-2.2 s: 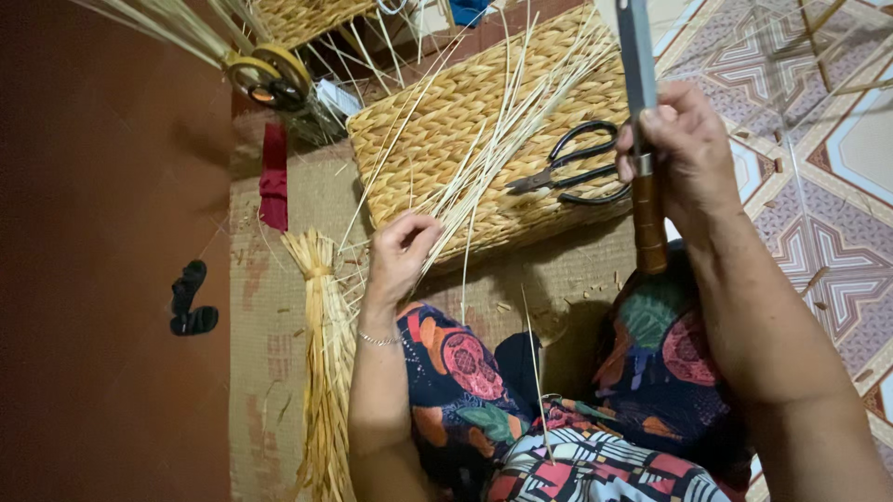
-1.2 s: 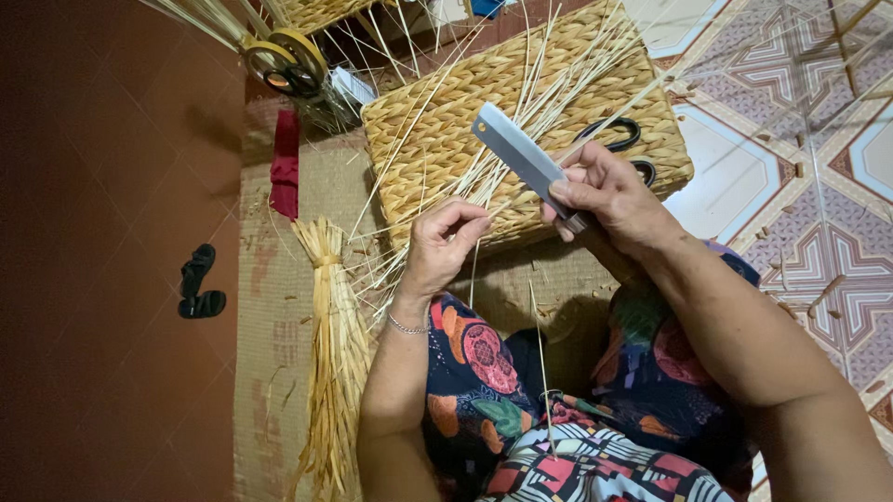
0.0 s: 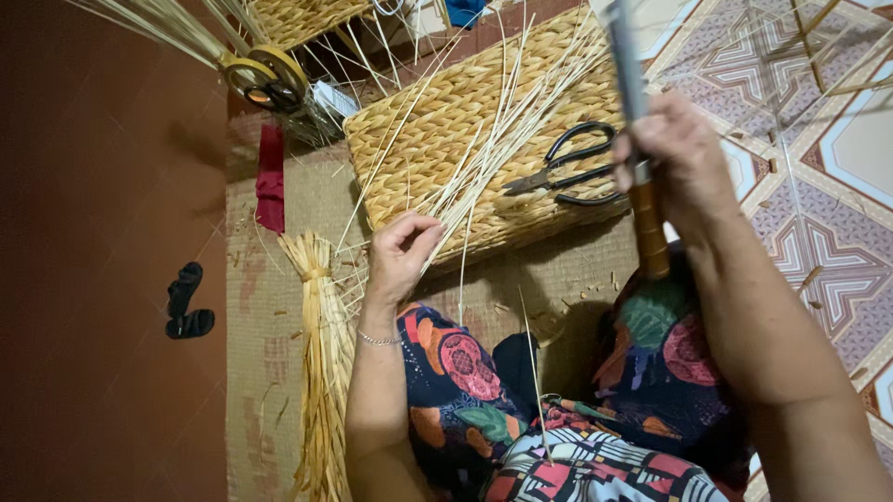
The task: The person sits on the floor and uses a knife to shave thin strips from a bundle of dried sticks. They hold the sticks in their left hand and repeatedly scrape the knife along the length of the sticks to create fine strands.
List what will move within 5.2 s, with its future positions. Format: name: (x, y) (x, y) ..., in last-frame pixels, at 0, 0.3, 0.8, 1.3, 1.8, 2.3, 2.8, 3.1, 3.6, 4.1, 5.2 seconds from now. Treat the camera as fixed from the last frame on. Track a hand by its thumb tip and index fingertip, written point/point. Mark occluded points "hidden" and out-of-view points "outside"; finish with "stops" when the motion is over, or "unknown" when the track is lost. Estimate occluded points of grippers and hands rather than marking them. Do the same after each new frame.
knife with wooden handle: (636, 139) (527, 226) (536, 208) (584, 175) (649, 128) (517, 231) (533, 214) (530, 214) (576, 174) (533, 215) (634, 135)
thin pale stick: (586, 165) (567, 126) (570, 132) (584, 153) (585, 159) (558, 133) (568, 133) (570, 129) (582, 144) (576, 130) (581, 156)
left hand: (438, 230)/(439, 227) (458, 231)/(458, 226) (468, 230)/(468, 226) (453, 231)/(451, 227) (434, 226)/(435, 222) (467, 218)/(470, 212) (466, 221)/(468, 215) (473, 225)/(471, 222) (455, 230)/(456, 227) (468, 230)/(469, 223) (438, 224)/(437, 220)
right hand: (629, 118)/(637, 116) (516, 211)/(506, 193) (527, 197)/(525, 184) (585, 152)/(590, 140) (644, 105)/(657, 94) (508, 222)/(497, 197) (526, 199)/(522, 180) (519, 202)/(517, 195) (572, 152)/(576, 144) (524, 201)/(520, 188) (638, 110)/(648, 101)

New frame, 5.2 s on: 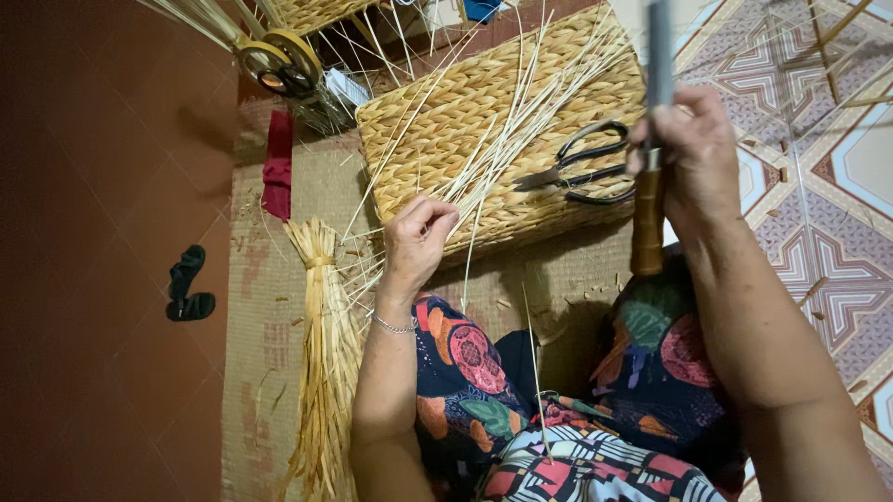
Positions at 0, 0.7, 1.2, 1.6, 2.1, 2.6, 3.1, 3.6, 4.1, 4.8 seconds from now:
knife with wooden handle: (654, 132) (540, 212) (591, 174) (628, 151) (647, 141) (632, 145) (624, 136) (629, 140) (607, 149) (599, 154)
thin pale stick: (600, 151) (595, 121) (603, 126) (583, 156) (399, 89) (431, 90) (410, 113) stops
left hand: (450, 213)/(450, 210) (491, 213)/(493, 208) (483, 217)/(487, 209) (448, 220)/(452, 216) (368, 171)/(368, 167) (407, 142)/(404, 136) (415, 198)/(413, 199) (404, 185)/(405, 191) (408, 169)/(409, 172) (364, 127)/(367, 124)
right hand: (660, 107)/(671, 98) (533, 200)/(526, 188) (583, 151)/(587, 144) (627, 127)/(635, 120) (648, 124)/(647, 116) (629, 119)/(628, 110) (622, 125)/(620, 106) (631, 125)/(632, 107) (604, 130)/(601, 109) (594, 136)/(591, 113)

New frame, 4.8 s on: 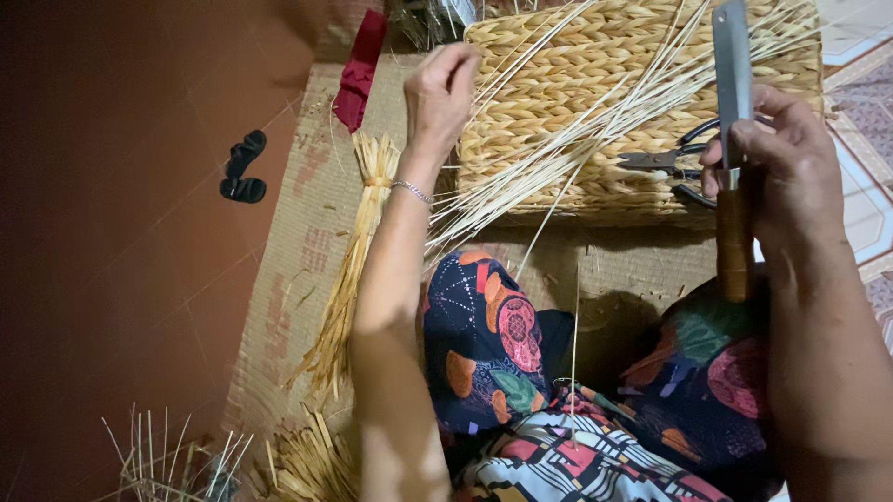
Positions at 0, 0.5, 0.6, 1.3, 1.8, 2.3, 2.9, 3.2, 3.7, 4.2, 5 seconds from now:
knife with wooden handle: (734, 153) (727, 152) (730, 151) (727, 138) (736, 149) (747, 152) (791, 133) (773, 143) (770, 143) (659, 187) (686, 178)
thin pale stick: hidden hidden hidden (618, 82) (602, 77) (561, 95) (518, 60) (466, 69) (462, 5) (722, 88) (774, 103)
left hand: (473, 57)/(477, 54) (496, 39)/(505, 29) (528, 40)/(540, 29) (559, 114)/(551, 118) (545, 113)/(546, 114) (491, 125)/(492, 124) (428, 145)/(427, 140) (434, 139)/(435, 136) (412, 135)/(411, 129) (562, 156)/(566, 151) (579, 170)/(579, 167)
right hand: (738, 131)/(742, 104) (735, 125)/(732, 106) (735, 124)/(733, 109) (735, 115)/(736, 93) (748, 119)/(750, 91) (759, 118)/(763, 93) (823, 108)/(818, 78) (798, 114)/(787, 71) (797, 116)/(784, 84) (665, 163)/(648, 124) (693, 150)/(683, 142)

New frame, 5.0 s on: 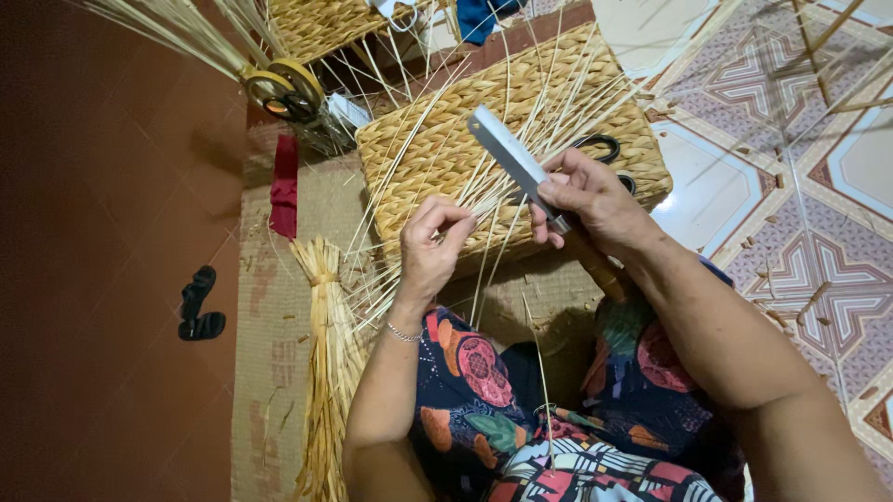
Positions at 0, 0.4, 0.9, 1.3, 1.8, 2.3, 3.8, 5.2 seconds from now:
knife with wooden handle: (548, 205) (591, 178) (633, 165) (664, 155) (645, 165) (628, 177) (619, 165) (496, 208)
thin pale stick: (586, 132) (606, 134) (616, 145) (597, 171) (548, 169) (467, 144) (532, 179) (416, 182)
left hand: (469, 221)/(468, 219) (443, 234)/(441, 232) (412, 249)/(410, 244) (394, 255)/(391, 252) (376, 249)/(375, 245) (378, 259)/(378, 253) (360, 271)/(364, 271) (430, 154)/(432, 148)
right hand: (543, 183)/(537, 177) (591, 156)/(584, 148) (633, 145)/(630, 138) (666, 130)/(667, 125) (641, 148)/(634, 124) (622, 151)/(587, 130) (620, 137)/(610, 98) (475, 188)/(478, 160)

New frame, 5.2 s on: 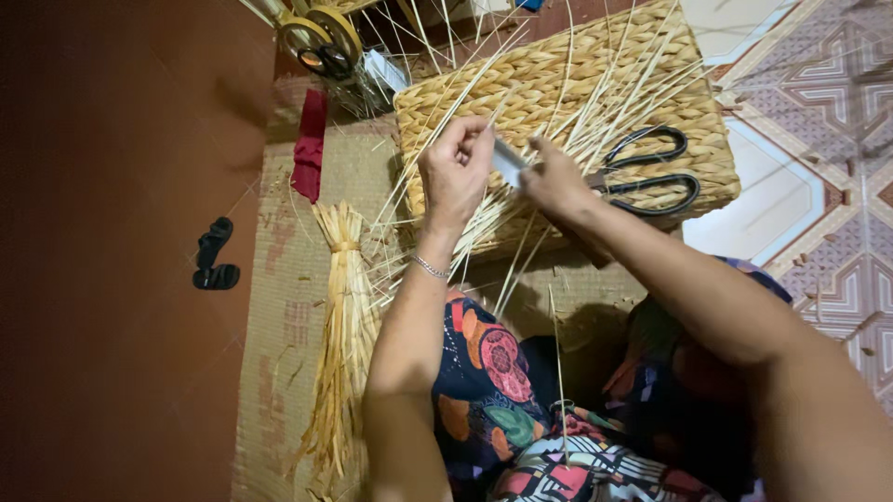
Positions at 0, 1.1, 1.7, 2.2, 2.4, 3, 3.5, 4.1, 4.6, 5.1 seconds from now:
knife with wooden handle: (541, 195) (503, 173) (503, 173) (501, 176) (508, 171) (608, 107) (609, 180) (650, 170) (601, 208) (658, 171)
thin pale stick: (467, 160) (539, 154) (422, 285) (412, 206) (412, 211) (446, 215) (464, 251) (508, 200) (528, 200) (521, 202)
left hand: (487, 131)/(490, 124) (550, 155)/(549, 149) (529, 160)/(529, 157) (454, 156)/(459, 139) (449, 158)/(452, 139) (490, 150)/(491, 138) (557, 169)/(563, 160) (518, 189)/(521, 186) (537, 195)/(540, 189) (503, 211)/(506, 207)
right hand: (523, 172)/(529, 141) (646, 105)/(620, 112) (876, 17)/(812, 31) (506, 180)/(519, 152) (502, 186)/(516, 148) (626, 87)/(606, 99) (603, 172)/(587, 137) (640, 153)/(615, 135) (593, 194)/(578, 175) (645, 160)/(639, 136)

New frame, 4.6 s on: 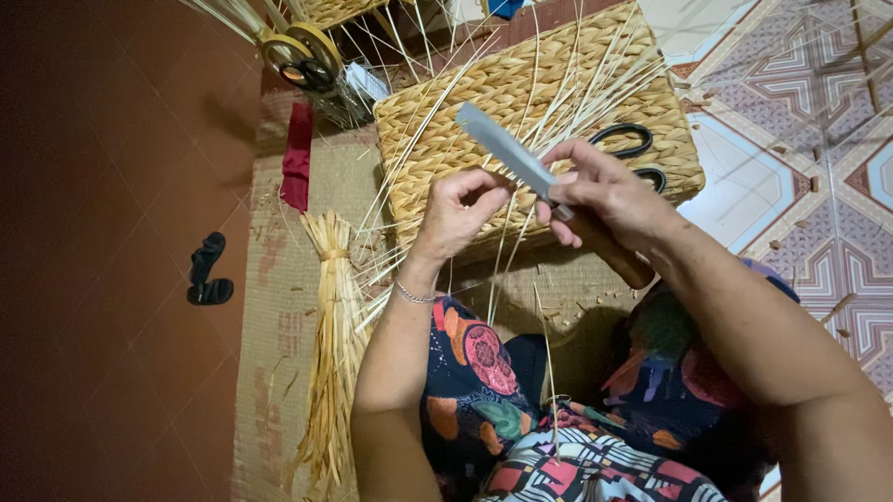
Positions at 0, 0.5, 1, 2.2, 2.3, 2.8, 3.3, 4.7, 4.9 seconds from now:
knife with wooden handle: (554, 197) (600, 159) (566, 183) (667, 119) (651, 130) (552, 187) (587, 159) (671, 130) (692, 122)
thin pale stick: (495, 198) (489, 201) (484, 193) (293, 152) (206, 260) (402, 176) (538, 157) (541, 164) (547, 163)
left hand: (505, 193)/(508, 188) (475, 211)/(478, 208) (490, 195)/(493, 191) (303, 182)/(298, 178) (236, 239)/(220, 233) (440, 159)/(445, 154) (519, 177)/(514, 163) (447, 206)/(448, 206) (434, 214)/(435, 214)
right hand: (554, 188)/(539, 171) (598, 152)/(592, 132) (567, 174)/(557, 157) (672, 96)/(644, 70) (656, 109)/(625, 83) (557, 178)/(531, 143) (583, 150)/(564, 123) (660, 121)/(659, 101) (683, 112)/(682, 90)

